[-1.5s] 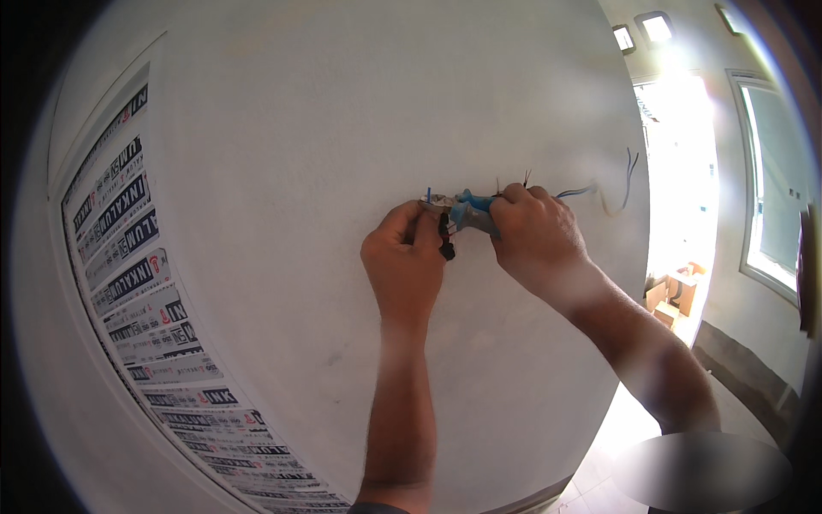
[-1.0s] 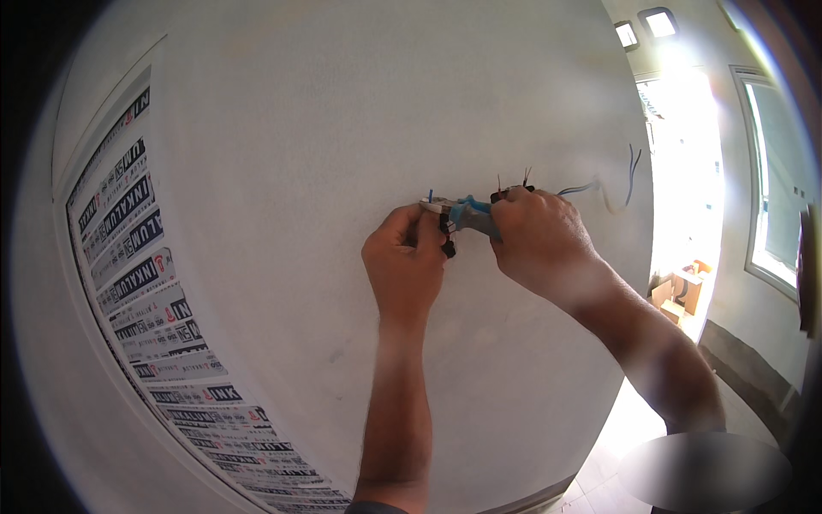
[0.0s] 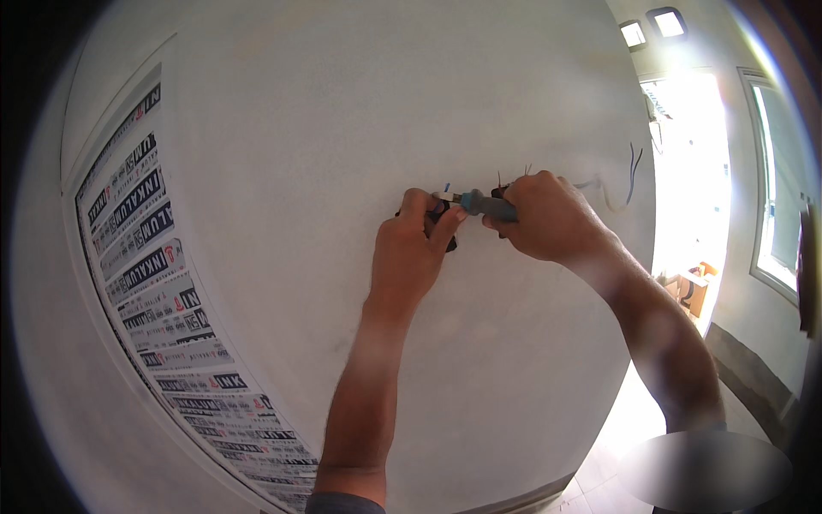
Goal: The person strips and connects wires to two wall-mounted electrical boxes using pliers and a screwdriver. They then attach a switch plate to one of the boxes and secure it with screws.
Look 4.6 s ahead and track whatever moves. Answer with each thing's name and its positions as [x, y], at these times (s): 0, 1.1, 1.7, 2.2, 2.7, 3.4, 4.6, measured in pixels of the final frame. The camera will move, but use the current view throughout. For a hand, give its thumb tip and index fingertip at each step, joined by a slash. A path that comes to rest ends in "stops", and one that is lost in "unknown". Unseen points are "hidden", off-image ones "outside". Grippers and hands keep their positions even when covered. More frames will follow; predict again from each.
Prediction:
blue and grey wire cutters: [483, 204] [480, 212] [480, 204] [486, 204] [486, 204] [585, 243] hidden
left hand: [461, 209]/[439, 214] [439, 210]/[441, 211] [463, 215]/[448, 214] [478, 213]/[440, 222] [487, 218]/[437, 220] [439, 213]/[424, 216] [427, 229]/[423, 222]
right hand: [494, 224]/[517, 222] [515, 234]/[515, 234] [488, 221]/[516, 221] [491, 219]/[518, 217] [495, 216]/[516, 221] [578, 263]/[588, 268] outside

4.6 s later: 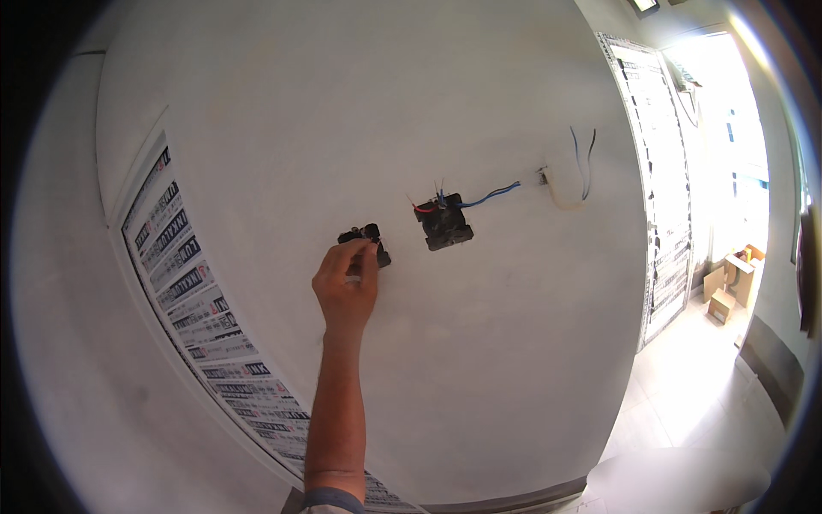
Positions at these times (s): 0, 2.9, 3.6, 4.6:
left hand: [369, 247]/[365, 242] [502, 509]/[500, 509] [449, 251]/[439, 246] [454, 229]/[447, 225]

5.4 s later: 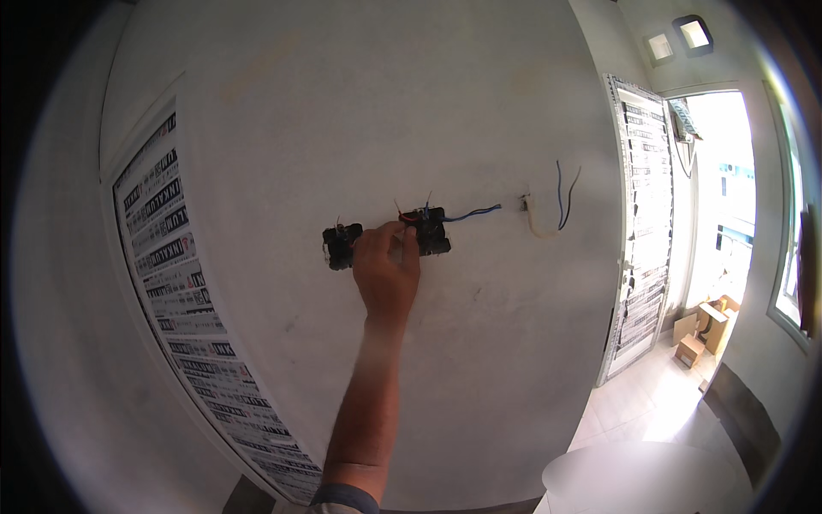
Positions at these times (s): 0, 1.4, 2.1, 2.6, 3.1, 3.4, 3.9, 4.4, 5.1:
left hand: [412, 231]/[402, 226] outside outside outside outside outside outside stops

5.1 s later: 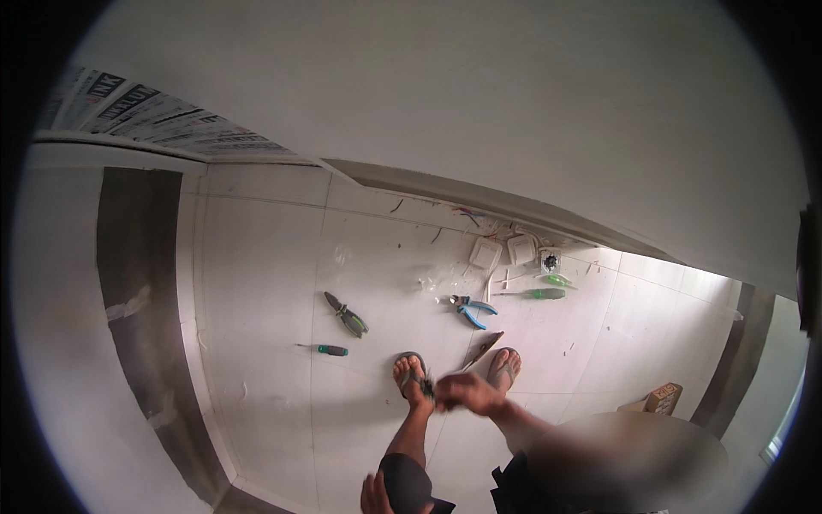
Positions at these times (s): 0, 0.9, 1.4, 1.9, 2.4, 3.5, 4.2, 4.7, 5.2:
green and black combination pliers: [345, 315] [345, 315] [364, 317] [490, 430] hidden hidden hidden hidden hidden
white switch mechanism with grey mounting plate: [434, 391] [350, 434] [328, 446] outside hidden hidden hidden hidden hidden
left hand: [446, 415]/[401, 385] [334, 439]/[349, 399] [325, 454]/[334, 412] [238, 513]/[275, 453] unknown
right hand: [444, 383]/[437, 389] [373, 327]/[385, 296] [382, 332]/[377, 308] [494, 442]/[495, 425] unknown

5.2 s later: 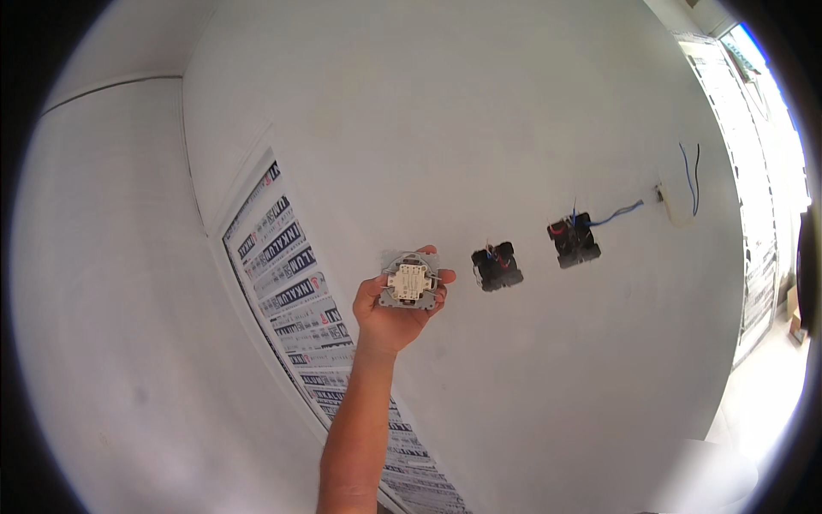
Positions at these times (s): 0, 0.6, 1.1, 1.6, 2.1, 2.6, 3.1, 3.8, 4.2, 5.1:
green and black combination pliers: [546, 391] [523, 403] [528, 369] [509, 329] [503, 323] [488, 319] [486, 322] [549, 326] [544, 305] [544, 299]
white switch mechanism with grey mounting plate: [408, 281] [430, 252] [438, 257] [437, 257] [433, 270] [432, 275] [439, 274] [468, 324] [493, 314] [498, 313]
left hand: [376, 277]/[430, 248] [403, 249]/[439, 221] [415, 253]/[445, 221] [412, 253]/[437, 220] [410, 266]/[433, 237] [419, 272]/[425, 241] [434, 274]/[423, 239] [443, 315]/[462, 278] [471, 299]/[496, 260] [480, 298]/[505, 261]
right hand: outside [528, 428]/[508, 413] [532, 399]/[505, 379] [513, 355]/[485, 339] [505, 349]/[479, 332] [486, 347]/[486, 332] [488, 349]/[487, 333] [557, 343]/[538, 353] [553, 322]/[547, 332] [544, 317]/[544, 326]

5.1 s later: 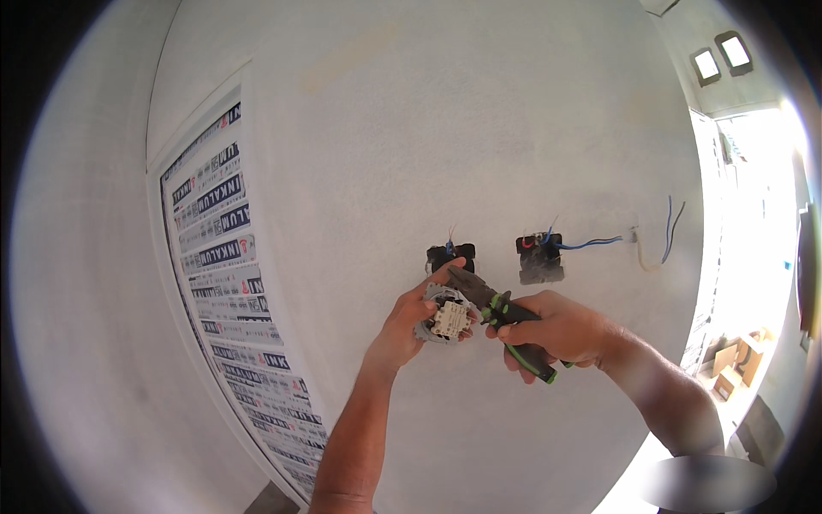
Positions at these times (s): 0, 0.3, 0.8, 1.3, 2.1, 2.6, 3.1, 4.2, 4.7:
green and black combination pliers: [501, 312] [504, 308] [491, 328] [460, 327] [445, 326] [446, 325] [439, 326] [434, 329] [460, 336]
white switch mechanism with grey mounting plate: [447, 317] [448, 317] [399, 294] [398, 281] [392, 276] [397, 273] [406, 273] [414, 273] [405, 262]
left hand: [433, 298]/[461, 264] [434, 299]/[458, 260] [388, 289]/[390, 258] [386, 272]/[389, 247] [388, 269]/[375, 241] [399, 270]/[375, 236] [407, 280]/[386, 235] [418, 274]/[398, 232] [406, 267]/[388, 235]
right hand: [500, 331]/[494, 340] [510, 324]/[492, 338] [489, 350]/[478, 343] [458, 348]/[443, 338] [449, 355]/[447, 339] [450, 356]/[447, 337] [446, 360]/[446, 338] [444, 366]/[445, 342] [467, 364]/[468, 361]

